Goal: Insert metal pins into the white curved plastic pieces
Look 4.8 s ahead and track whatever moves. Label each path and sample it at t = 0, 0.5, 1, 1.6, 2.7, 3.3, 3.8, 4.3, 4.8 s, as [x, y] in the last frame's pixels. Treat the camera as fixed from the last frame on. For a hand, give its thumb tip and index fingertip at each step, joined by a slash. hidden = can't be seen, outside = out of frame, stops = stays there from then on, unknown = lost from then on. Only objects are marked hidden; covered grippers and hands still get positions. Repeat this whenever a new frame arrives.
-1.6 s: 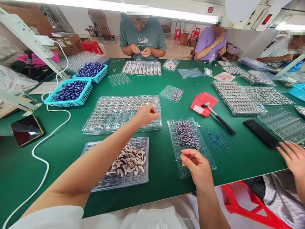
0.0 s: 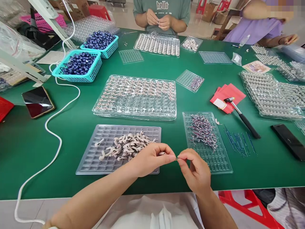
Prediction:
white curved plastic piece: [163, 153] [163, 155] [163, 155] [168, 148] [173, 151] stops
thin wired metal pin: [177, 158] [179, 159] [179, 160] [184, 152] stops
left hand: [176, 157]/[172, 162] [177, 159]/[171, 164] [174, 159]/[168, 164] [171, 149]/[176, 151] [173, 150]/[178, 152] [173, 149]/[177, 151] [172, 150]/[177, 151] [172, 150]/[177, 152] [174, 149]/[177, 152]
right hand: [181, 161]/[179, 161] [184, 159]/[183, 162] [186, 159]/[185, 163] [192, 154]/[190, 156] [188, 155]/[187, 155] stops

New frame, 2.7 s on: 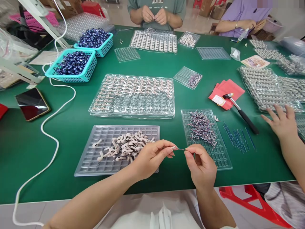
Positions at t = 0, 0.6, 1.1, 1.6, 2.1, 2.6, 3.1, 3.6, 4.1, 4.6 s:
left hand: [172, 148]/[177, 151] [171, 148]/[176, 149] [170, 148]/[176, 149] [171, 149]/[176, 150] [172, 147]/[176, 150] [172, 150]/[176, 151] [173, 151]/[177, 153] [173, 152]/[177, 152] [173, 153]/[175, 152] [174, 155]/[178, 154]
right hand: [187, 153]/[186, 153] [186, 153]/[186, 154] [187, 152]/[186, 153] [187, 152]/[186, 153] [186, 153]/[185, 154] [186, 152]/[185, 154] [182, 154]/[180, 154] [179, 156]/[177, 154] [181, 157]/[180, 151] [182, 157]/[180, 155]

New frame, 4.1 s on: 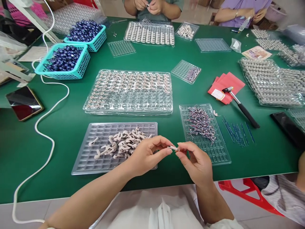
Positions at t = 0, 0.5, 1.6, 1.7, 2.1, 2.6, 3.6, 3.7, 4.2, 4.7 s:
white curved plastic piece: hidden hidden hidden hidden hidden hidden hidden hidden [176, 153] [169, 150]
left hand: [171, 150]/[173, 148] [172, 152]/[176, 150] [172, 152]/[176, 151] [172, 151]/[175, 150] [144, 146]/[148, 143] [173, 93]/[167, 93] [172, 99]/[165, 99] [171, 109]/[167, 107] [181, 155]/[178, 157] [174, 152]/[178, 155]
right hand: [179, 153]/[178, 147] [180, 153]/[178, 151] [179, 154]/[176, 150] [178, 153]/[175, 148] [190, 155]/[188, 144] [193, 147]/[188, 143] [198, 146]/[194, 141] [206, 146]/[203, 142] [196, 138]/[196, 139] [200, 147]/[200, 152]

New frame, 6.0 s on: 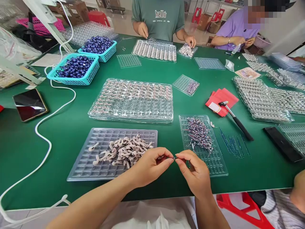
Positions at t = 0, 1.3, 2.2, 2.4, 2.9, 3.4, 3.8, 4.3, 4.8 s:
white curved plastic piece: [163, 157] [161, 158] [161, 157] [164, 154] [168, 155] [169, 155] [171, 156] [172, 156] [173, 157]
left hand: [172, 160]/[172, 165] [172, 160]/[169, 166] [171, 160]/[168, 166] [168, 157]/[174, 158] [168, 157]/[174, 155] [169, 156]/[176, 153] [171, 158]/[176, 151] [170, 158]/[172, 156] [171, 159]/[173, 157]
right hand: [179, 161]/[176, 159] [179, 164]/[177, 167] [185, 163]/[184, 167] [186, 160]/[185, 163] [183, 160]/[182, 161] [181, 160]/[179, 161] [178, 160]/[175, 158] [178, 159]/[174, 156] [178, 161]/[178, 154]

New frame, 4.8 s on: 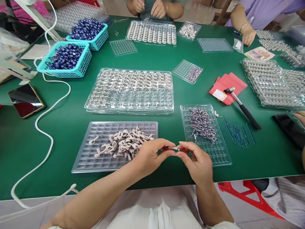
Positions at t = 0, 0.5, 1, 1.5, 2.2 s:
left hand: [172, 151]/[174, 149] [174, 153]/[175, 151] [174, 154]/[176, 152] [173, 154]/[175, 152] [136, 127]/[137, 118]
right hand: [179, 152]/[179, 145] [181, 153]/[178, 152] [181, 156]/[177, 153] [180, 156]/[177, 152] [192, 155]/[188, 150]

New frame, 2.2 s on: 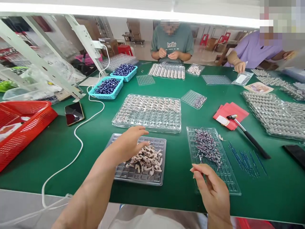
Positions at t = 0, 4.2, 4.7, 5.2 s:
long white cable: [82, 144] [73, 140] [76, 135] [88, 133]
left hand: [150, 141]/[151, 134] [78, 139]/[75, 148] [80, 134]/[86, 137] [91, 139]/[93, 130]

